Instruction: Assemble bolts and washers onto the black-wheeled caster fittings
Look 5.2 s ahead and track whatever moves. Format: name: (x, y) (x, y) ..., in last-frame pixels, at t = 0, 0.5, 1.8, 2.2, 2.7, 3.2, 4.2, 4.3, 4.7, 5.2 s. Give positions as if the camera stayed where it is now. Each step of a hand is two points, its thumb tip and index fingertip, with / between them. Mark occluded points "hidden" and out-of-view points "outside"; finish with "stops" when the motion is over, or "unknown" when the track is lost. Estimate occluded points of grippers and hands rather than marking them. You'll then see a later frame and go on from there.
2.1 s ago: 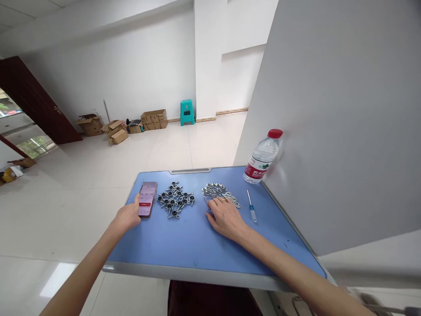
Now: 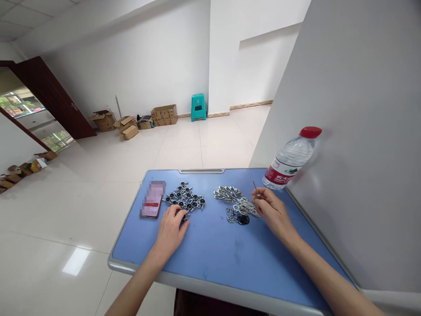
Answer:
small screwdriver with reddish handle: (257, 190) hidden (253, 200) (253, 197) (243, 202) (232, 208) (226, 220) (226, 221) (226, 225) (255, 204)
black-wheeled caster fitting: (185, 213) (202, 225) (218, 226) stops
left hand: (185, 220)/(188, 215) (205, 230)/(208, 216) (210, 227)/(217, 226) (205, 225)/(217, 223) (203, 230)/(217, 225) (211, 222)/(217, 218) (217, 228)/(219, 225) (217, 227)/(219, 226) (218, 227)/(218, 228) (217, 226)/(219, 223)

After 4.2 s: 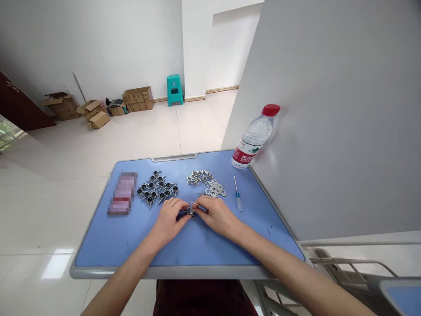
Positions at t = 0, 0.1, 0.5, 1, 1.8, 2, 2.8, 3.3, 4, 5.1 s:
small screwdriver with reddish handle: (197, 205) (197, 206) (197, 209) (222, 187) (222, 194) (221, 194) (204, 202) (202, 205) (205, 200) (224, 182)
right hand: (195, 208)/(194, 213) (196, 208)/(195, 213) (195, 209)/(196, 215) (217, 190)/(215, 193) (220, 197)/(218, 202) (219, 195)/(223, 205) (201, 205)/(200, 212) (200, 208)/(200, 216) (200, 201)/(199, 208) (222, 189)/(220, 188)

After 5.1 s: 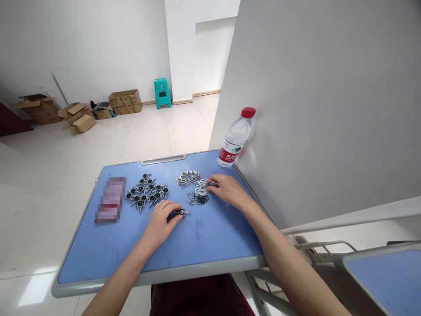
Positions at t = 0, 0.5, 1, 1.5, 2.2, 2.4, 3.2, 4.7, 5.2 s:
small screwdriver with reddish handle: (212, 182) (213, 182) (213, 182) (215, 182) (186, 202) (187, 205) (193, 203) (192, 212) (192, 216)
flat silver cover plate: hidden hidden hidden (208, 186) (178, 207) (179, 209) (184, 214) stops
left hand: (180, 213)/(183, 209) (180, 214)/(185, 210) (179, 215)/(185, 208) (178, 216)/(183, 206) (175, 209)/(177, 216) (179, 213)/(180, 221) (178, 215)/(185, 211) stops
right hand: (210, 188)/(209, 187) (210, 188)/(212, 188) (210, 188)/(211, 186) (211, 186)/(212, 190) (178, 208)/(179, 208) (181, 208)/(183, 213) (190, 210)/(190, 215) (192, 215)/(190, 218) (193, 218)/(193, 221)

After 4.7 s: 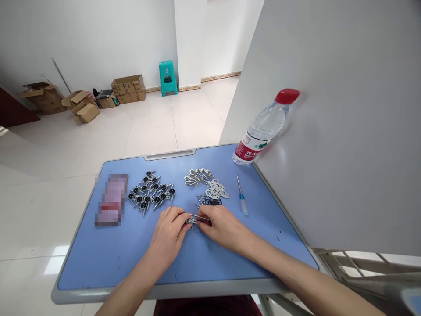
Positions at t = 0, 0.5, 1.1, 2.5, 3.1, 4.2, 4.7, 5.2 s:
right hand: (202, 222)/(200, 225) (203, 225)/(203, 229) (205, 227)/(205, 231) (193, 222)/(194, 229) (195, 221)/(197, 227) (196, 222)/(194, 227) (199, 219)/(196, 225) (199, 220)/(198, 224)

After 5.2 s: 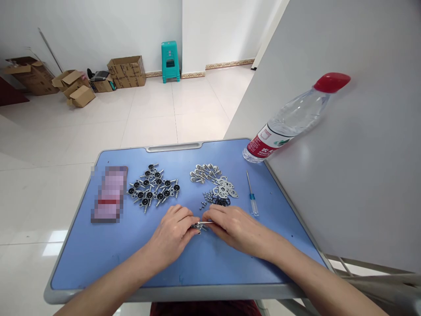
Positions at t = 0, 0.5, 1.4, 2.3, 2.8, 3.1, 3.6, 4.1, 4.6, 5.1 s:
small screwdriver with reddish handle: (207, 223) (199, 237) (208, 215) (220, 194) (218, 203) (220, 205) (213, 212) (212, 215) (212, 223) (210, 223)
right hand: (207, 220)/(205, 225) (210, 227)/(208, 235) (205, 221)/(204, 228) (222, 199)/(214, 199) (221, 200)/(212, 202) (215, 208)/(206, 207) (215, 213)/(203, 200) (212, 218)/(200, 208) (212, 225)/(199, 217) (210, 225)/(198, 213)

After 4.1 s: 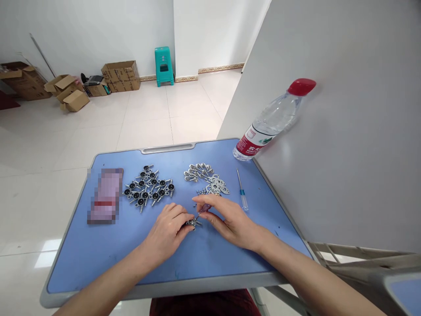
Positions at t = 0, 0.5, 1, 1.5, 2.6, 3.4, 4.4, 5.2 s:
small screwdriver with reddish handle: (203, 210) (202, 217) (201, 217) (201, 217) (212, 209) (215, 196) (218, 197) (210, 206)
left hand: (194, 224)/(196, 221) (194, 223)/(195, 222) (194, 223)/(195, 222) (194, 223)/(195, 222) (192, 226)/(193, 212) (190, 226)/(200, 224) (195, 225)/(199, 224) (193, 222)/(195, 223)
right hand: (203, 212)/(192, 203) (203, 219)/(190, 211) (201, 218)/(190, 208) (201, 215)/(191, 205) (209, 209)/(203, 204) (216, 195)/(210, 188) (216, 194)/(210, 190) (212, 207)/(210, 212)

